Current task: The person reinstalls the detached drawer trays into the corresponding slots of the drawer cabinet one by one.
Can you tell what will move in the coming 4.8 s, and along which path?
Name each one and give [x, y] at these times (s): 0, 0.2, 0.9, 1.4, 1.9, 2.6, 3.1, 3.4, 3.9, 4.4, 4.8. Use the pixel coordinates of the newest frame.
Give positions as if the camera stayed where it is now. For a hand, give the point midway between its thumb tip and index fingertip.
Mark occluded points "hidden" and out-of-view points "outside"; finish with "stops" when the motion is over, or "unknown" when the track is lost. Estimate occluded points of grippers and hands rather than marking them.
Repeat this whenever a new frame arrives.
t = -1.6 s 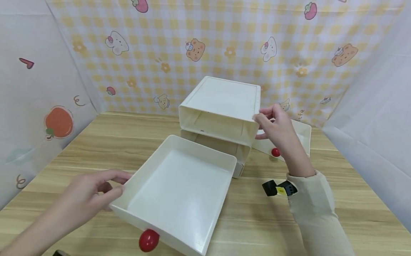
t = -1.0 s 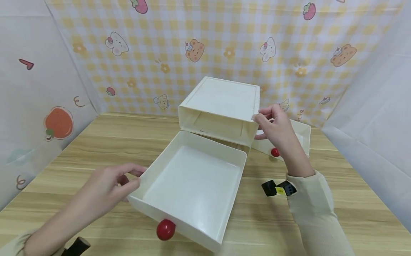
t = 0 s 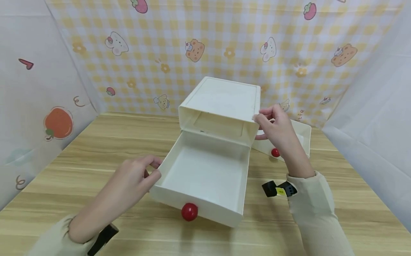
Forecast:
white drawer tray with red knob: [204, 176] [206, 172] [209, 161] [209, 161] [209, 161] [209, 159] [211, 155] [213, 151] [215, 148] stops
left hand: [157, 167] [162, 161] [173, 145] [169, 152] [185, 196] [193, 195] [198, 184] [201, 175] [203, 166] [203, 163] [203, 158]

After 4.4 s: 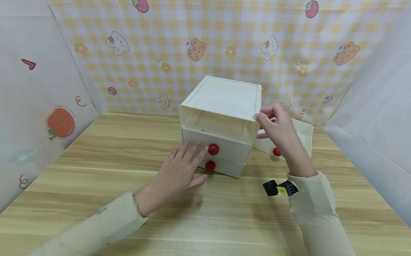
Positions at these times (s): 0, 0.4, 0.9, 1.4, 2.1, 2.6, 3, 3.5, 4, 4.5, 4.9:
left hand: [204, 163] [204, 158] [184, 98] [189, 96] [184, 98] [184, 100] [188, 101] stops
right hand: [256, 113] [256, 113] [256, 114] [256, 114] [254, 111] [254, 106] [256, 103] [257, 102] [256, 102] [273, 107] [307, 127]

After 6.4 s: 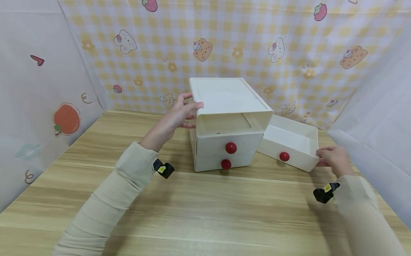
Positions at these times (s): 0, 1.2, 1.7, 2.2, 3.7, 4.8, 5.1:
white plastic drawer cabinet: [229, 123] [229, 123] [229, 123] [227, 122] [227, 107] [228, 113] [228, 113]
white drawer tray with red knob: [290, 143] [320, 159] [315, 166] [309, 175] [253, 158] [241, 136] [240, 133]
right hand: [317, 152] [369, 174] unknown

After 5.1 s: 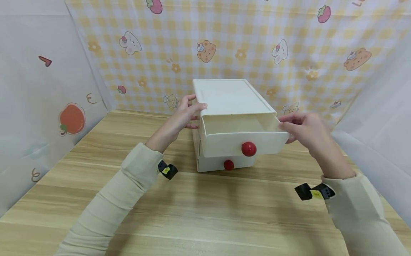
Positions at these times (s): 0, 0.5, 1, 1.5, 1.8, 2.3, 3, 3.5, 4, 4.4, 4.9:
white plastic drawer cabinet: [231, 114] [231, 114] [231, 115] [231, 115] [231, 116] [232, 121] stops
white drawer tray with red knob: [243, 134] [244, 134] [244, 134] [242, 133] [240, 130] [238, 127] [237, 125] [237, 125] [237, 125] [235, 124] [232, 122]
left hand: [198, 99] [198, 99] [199, 99] [199, 99] [199, 99] [198, 99] [197, 98] [201, 118] [202, 118] [200, 118] [198, 119]
right hand: [277, 122] [283, 126] [260, 166] [253, 165] [248, 158] [245, 150] [257, 140] [267, 129] [266, 129] [264, 131] [262, 134]

